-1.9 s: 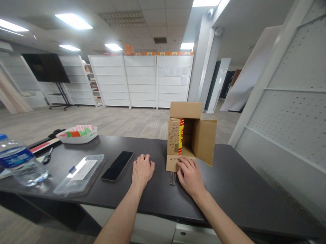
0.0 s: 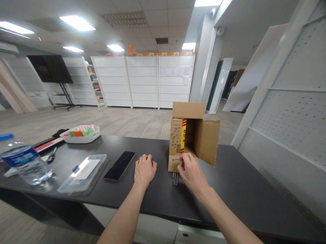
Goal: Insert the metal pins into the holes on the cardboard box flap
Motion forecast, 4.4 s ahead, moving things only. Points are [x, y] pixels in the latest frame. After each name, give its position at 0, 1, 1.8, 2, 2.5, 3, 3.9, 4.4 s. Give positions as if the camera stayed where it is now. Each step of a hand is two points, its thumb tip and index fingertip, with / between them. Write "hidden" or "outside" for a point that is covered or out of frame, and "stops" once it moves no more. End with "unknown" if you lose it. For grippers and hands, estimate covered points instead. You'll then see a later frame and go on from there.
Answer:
metal pin: [180, 159] [178, 180] [178, 180] [177, 180] [176, 180] [176, 181] hidden hidden
right hand: [184, 163]/[179, 162] [182, 185]/[179, 187] [182, 184]/[176, 180] [181, 186]/[175, 178] [180, 186]/[174, 177] [179, 186]/[174, 177] [177, 187]/[171, 177] [172, 189]/[167, 181]

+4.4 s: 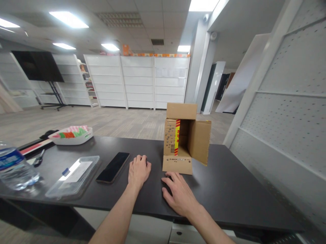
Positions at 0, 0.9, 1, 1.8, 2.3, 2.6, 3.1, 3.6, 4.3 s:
right hand: [166, 188]/[161, 181] [167, 187]/[163, 183] [167, 187]/[163, 183] [179, 161]/[177, 157] [178, 162]/[177, 160] [179, 162]/[177, 159] [179, 161]/[177, 160] [179, 161]/[177, 160] [177, 168]/[176, 169]

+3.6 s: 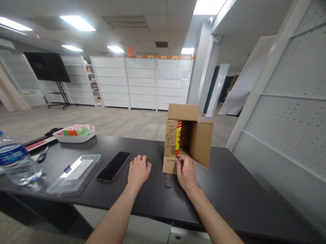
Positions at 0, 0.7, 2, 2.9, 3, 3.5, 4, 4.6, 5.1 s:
metal pin: [178, 160] [176, 167] [171, 180] stops
right hand: [180, 162]/[178, 161] [177, 169]/[177, 170] [175, 185]/[173, 186] [176, 189]/[173, 190] [176, 189]/[173, 189] [174, 187]/[171, 187] [175, 187]/[171, 188] [175, 184]/[174, 187] [176, 187]/[172, 186]

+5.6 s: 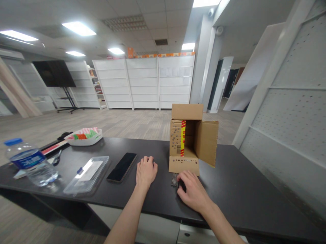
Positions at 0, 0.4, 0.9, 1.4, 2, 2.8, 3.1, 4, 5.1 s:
metal pin: [185, 161] [185, 161] [185, 161] [186, 161] [185, 161] [183, 160] [183, 161] [179, 183] [178, 180]
right hand: [183, 187]/[179, 185] [181, 186]/[179, 184] [185, 173]/[184, 171] [187, 165]/[185, 160] [186, 162]/[185, 161] [185, 160]/[185, 161] [185, 162]/[186, 163] [184, 189]/[182, 192] [181, 187]/[180, 188]

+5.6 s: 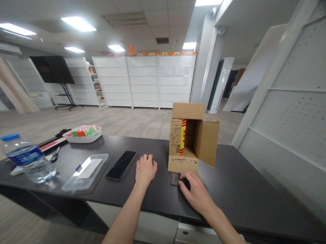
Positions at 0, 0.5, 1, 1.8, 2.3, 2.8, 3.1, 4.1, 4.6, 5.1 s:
metal pin: [187, 161] [187, 160] [187, 160] [186, 161] [180, 181] [179, 180] stops
right hand: [182, 181]/[180, 182] [188, 164]/[186, 161] [188, 162]/[187, 161] [186, 162]/[187, 162] [184, 185]/[183, 188] [182, 187]/[181, 190] [183, 187]/[180, 189] [186, 176]/[185, 174] [189, 166]/[188, 161] [189, 163]/[189, 161]

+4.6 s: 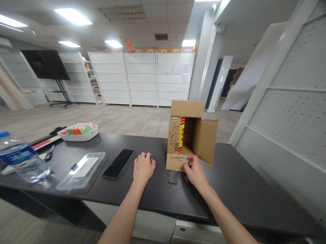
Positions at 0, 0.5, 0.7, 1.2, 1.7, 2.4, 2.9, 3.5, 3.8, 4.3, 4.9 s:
metal pin: [187, 159] [187, 159] [186, 159] [187, 159] [180, 180] stops
right hand: [187, 165]/[187, 159] [187, 162]/[187, 159] [186, 160]/[187, 160] [186, 160]/[188, 161] [182, 183]/[183, 185] [182, 185]/[180, 184] [182, 185]/[178, 184] [182, 185]/[178, 184] [184, 182]/[182, 183] [185, 183]/[185, 184] [183, 183]/[181, 183]

